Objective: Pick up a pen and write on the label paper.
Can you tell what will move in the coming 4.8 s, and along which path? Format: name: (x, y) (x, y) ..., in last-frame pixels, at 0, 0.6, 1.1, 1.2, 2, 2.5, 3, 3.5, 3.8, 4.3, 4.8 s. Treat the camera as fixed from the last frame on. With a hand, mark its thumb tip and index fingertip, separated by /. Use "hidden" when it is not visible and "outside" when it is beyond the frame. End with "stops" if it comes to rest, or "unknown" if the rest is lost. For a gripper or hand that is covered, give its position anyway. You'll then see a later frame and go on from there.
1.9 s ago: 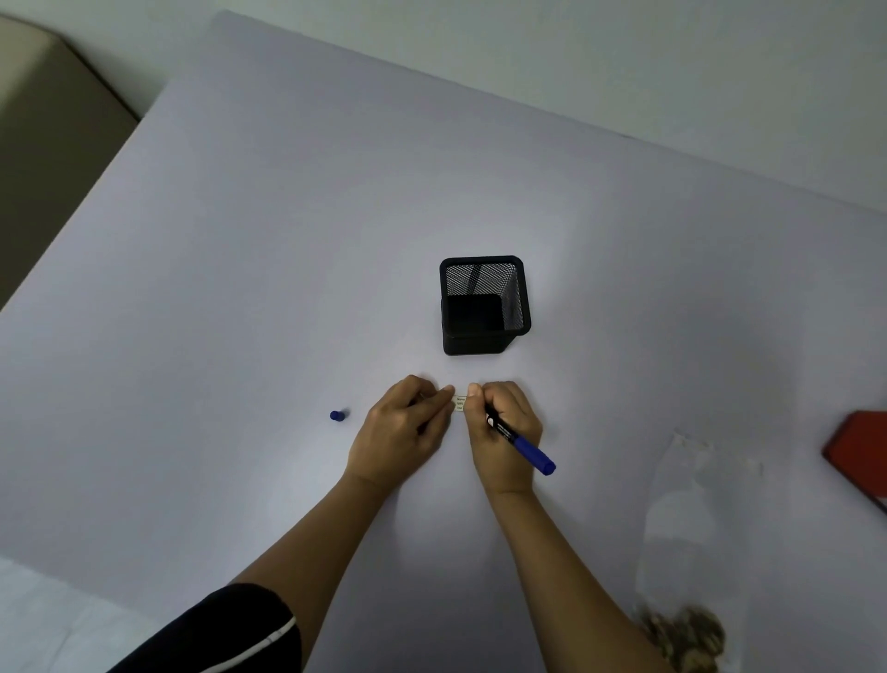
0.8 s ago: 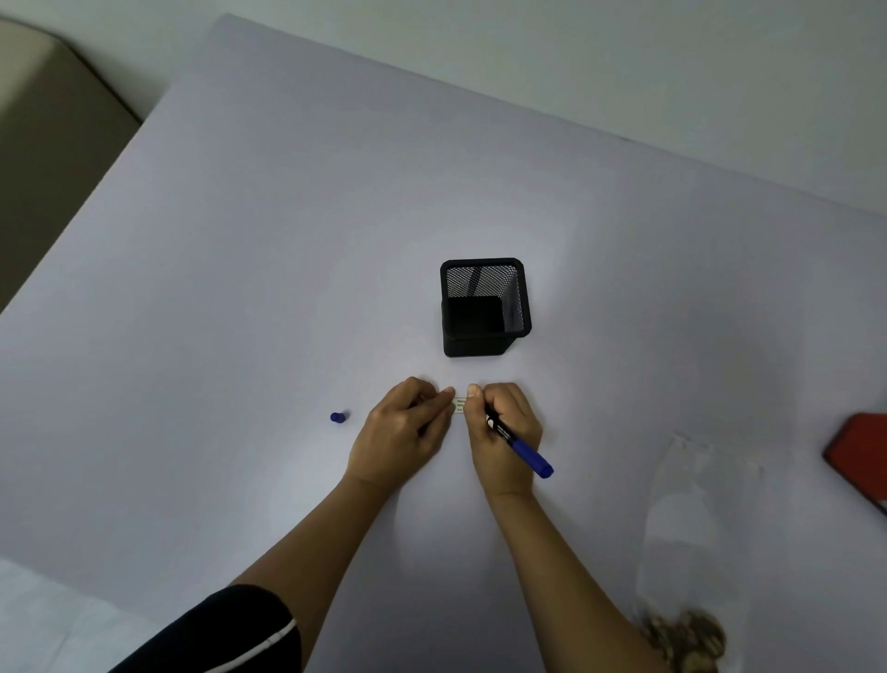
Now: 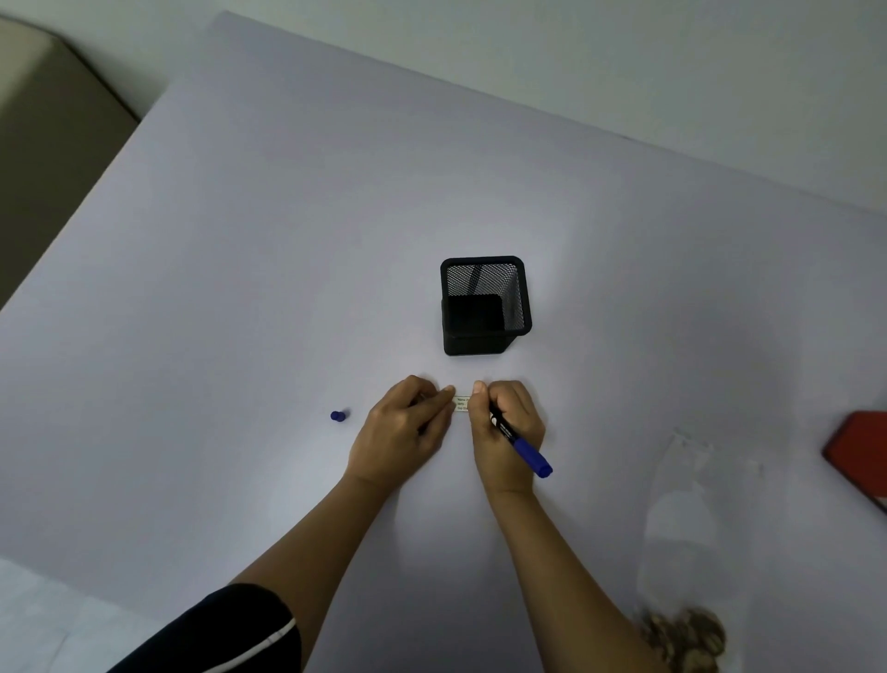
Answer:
blue marker pen: (516, 440) (511, 436) (512, 436) (513, 437) (512, 435) (512, 437) (517, 434) (577, 427) (634, 433) (623, 411) (623, 417)
small blue pen cap: (337, 415) (337, 415) (337, 415) (337, 415) (337, 415) (337, 415) (337, 415) (337, 415) (361, 415) (411, 415) (494, 416)
left hand: (447, 403)/(448, 387) (448, 403)/(448, 386) (448, 403)/(449, 387) (448, 404)/(448, 387) (449, 406)/(449, 388) (448, 403)/(448, 387) (448, 403)/(448, 387) (442, 399)/(443, 380) (362, 389)/(352, 351) (377, 399)/(390, 387) (476, 416)/(490, 405)
right hand: (483, 385)/(482, 411) (478, 386)/(478, 413) (478, 386)/(480, 412) (479, 386)/(479, 412) (478, 387)/(478, 412) (478, 387)/(478, 411) (482, 385)/(482, 410) (528, 382)/(519, 406) (578, 385)/(577, 419) (594, 373)/(582, 402) (584, 377)/(580, 411)

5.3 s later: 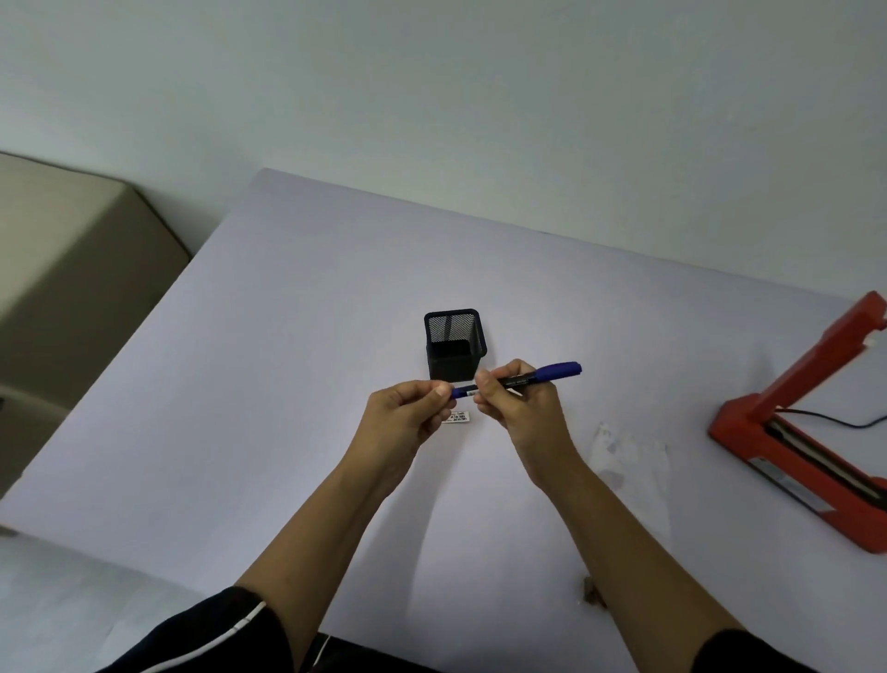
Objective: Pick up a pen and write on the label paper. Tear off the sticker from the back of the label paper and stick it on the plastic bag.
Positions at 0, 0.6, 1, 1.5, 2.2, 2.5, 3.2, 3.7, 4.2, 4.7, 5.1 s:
blue marker pen: (517, 382) (467, 316) (460, 327) (466, 332) stops
white label sticker with writing: (459, 416) (459, 416) (459, 416) (459, 416) (467, 409) (506, 380) (567, 388) (573, 398) (571, 401) (573, 396) (571, 393)
left hand: (444, 389)/(454, 388) (422, 345)/(432, 338) (424, 344)/(437, 326) (430, 406)/(428, 396) (452, 409)/(453, 409) (488, 387)/(490, 368) (553, 408)/(553, 382) (554, 409)/(544, 380) (549, 411)/(547, 387) (550, 405)/(550, 383) (539, 397)/(551, 381)
right hand: (481, 371)/(485, 378) (469, 294)/(480, 285) (459, 316)/(466, 311) (502, 391)/(502, 378) (475, 408)/(474, 396) (520, 380)/(517, 373) (584, 387)/(582, 379) (587, 395)/(584, 385) (585, 396)/(578, 389) (586, 392)/(581, 384) (588, 390)/(581, 381)

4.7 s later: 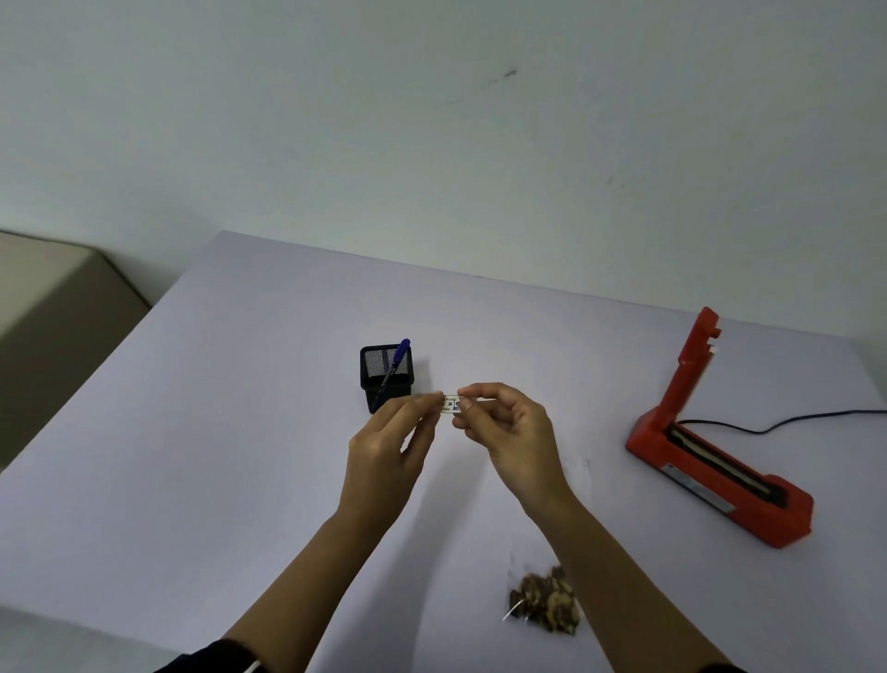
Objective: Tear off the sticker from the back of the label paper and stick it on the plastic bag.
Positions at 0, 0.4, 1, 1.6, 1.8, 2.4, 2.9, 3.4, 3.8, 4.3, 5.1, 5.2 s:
white label sticker with writing: (452, 404) (452, 402) (445, 403) (441, 400) (441, 401) (437, 417) (442, 412) (444, 414) (385, 405) (306, 448) (509, 454) (542, 468)
white label backing paper: hidden hidden hidden hidden hidden hidden hidden hidden (439, 404) (390, 454) stops
left hand: (433, 412)/(436, 395) (429, 408)/(438, 393) (430, 411)/(427, 400) (425, 405)/(427, 389) (425, 401)/(430, 393) (433, 409)/(439, 407) (435, 411)/(440, 409) (437, 411)/(443, 411) (361, 403)/(371, 402) (283, 460)/(288, 454) (493, 459)/(491, 442) (522, 468)/(516, 452)
right hand: (463, 400)/(458, 393) (465, 398)/(458, 391) (462, 398)/(456, 392) (456, 397)/(451, 391) (457, 396)/(449, 387) (437, 413)/(433, 393) (438, 415)/(445, 408) (442, 417)/(451, 415) (453, 417)/(461, 418) (399, 456)/(404, 453) (576, 492)/(580, 484) (577, 513)/(585, 496)

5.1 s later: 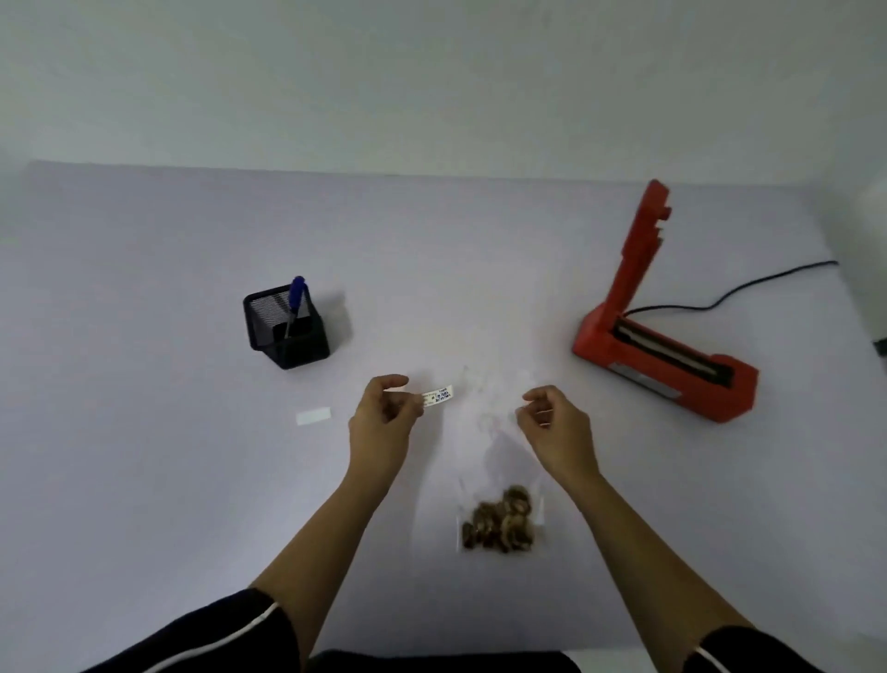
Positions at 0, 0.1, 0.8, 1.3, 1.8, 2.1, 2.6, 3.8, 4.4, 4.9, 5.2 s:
white label sticker with writing: (438, 395) (480, 401) (509, 421) (506, 425) (504, 427) (502, 426) (503, 424) (503, 424) (503, 424) (487, 417) (464, 321)
clear plastic bag of dried mushrooms: (498, 465) (498, 465) (498, 465) (498, 465) (498, 465) (498, 465) (498, 465) (498, 465) (498, 465) (491, 456) (468, 359)
left hand: (423, 402)/(417, 385) (458, 404)/(449, 388) (483, 416)/(467, 406) (485, 418)/(474, 407) (483, 424)/(476, 413) (475, 445)/(486, 425) (473, 443)/(483, 416) (466, 442)/(480, 407) (449, 428)/(448, 393) (462, 450)/(465, 470) (435, 340)/(435, 353)
right hand: (521, 414)/(524, 405) (524, 434)/(531, 415) (516, 449)/(520, 422) (516, 447)/(515, 431) (517, 453)/(511, 438) (517, 450)/(510, 432) (517, 446)/(509, 417) (518, 446)/(515, 412) (541, 431)/(541, 406) (506, 504)/(528, 459) (479, 390)/(503, 354)

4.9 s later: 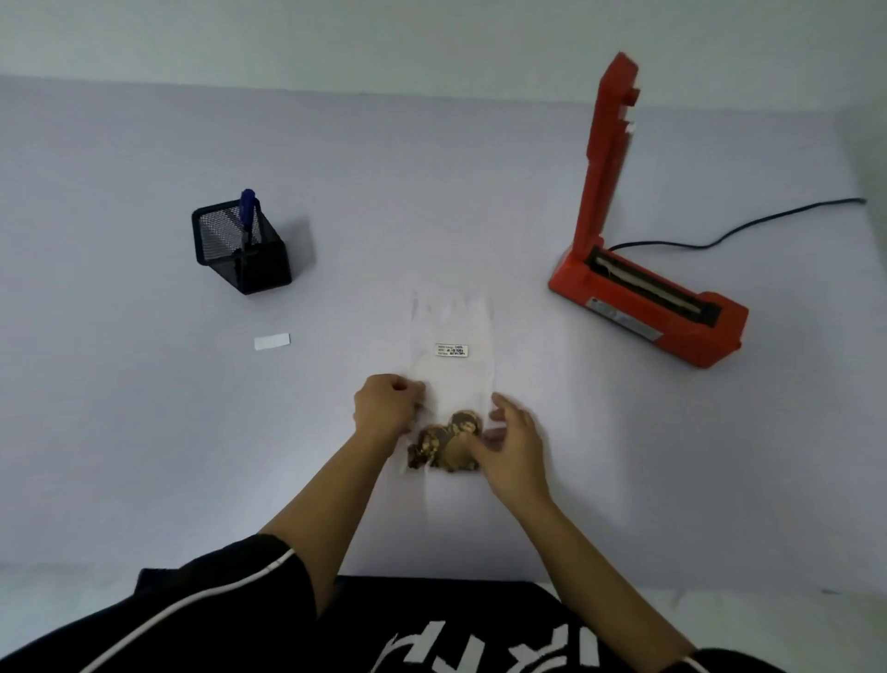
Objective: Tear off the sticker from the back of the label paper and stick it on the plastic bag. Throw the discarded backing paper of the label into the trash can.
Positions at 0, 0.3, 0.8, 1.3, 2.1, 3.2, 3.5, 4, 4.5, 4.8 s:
white label sticker with writing: (450, 350) (430, 247) (423, 137) stops
clear plastic bag of dried mushrooms: (449, 387) (428, 285) (419, 162) (427, 159) stops
black mesh pen holder: (243, 247) (243, 247) (243, 247) (243, 247) (252, 233) (354, 70) (346, 77) stops
left hand: (421, 382)/(422, 401) (394, 263)/(394, 277) (395, 155)/(390, 163) (391, 133)/(380, 141) (278, 224)/(193, 195) (384, 51)/(306, 25) (306, 191)/(297, 177) (266, 354)/(264, 336) (263, 345)/(263, 343) (255, 344)/(246, 351)
right hand: (462, 436)/(491, 395) (439, 318)/(470, 284) (430, 190)/(458, 171) (437, 183)/(465, 165) (347, 266)/(367, 231) (362, 259)/(389, 238) (350, 270)/(374, 236) (315, 320)/(326, 286) stops

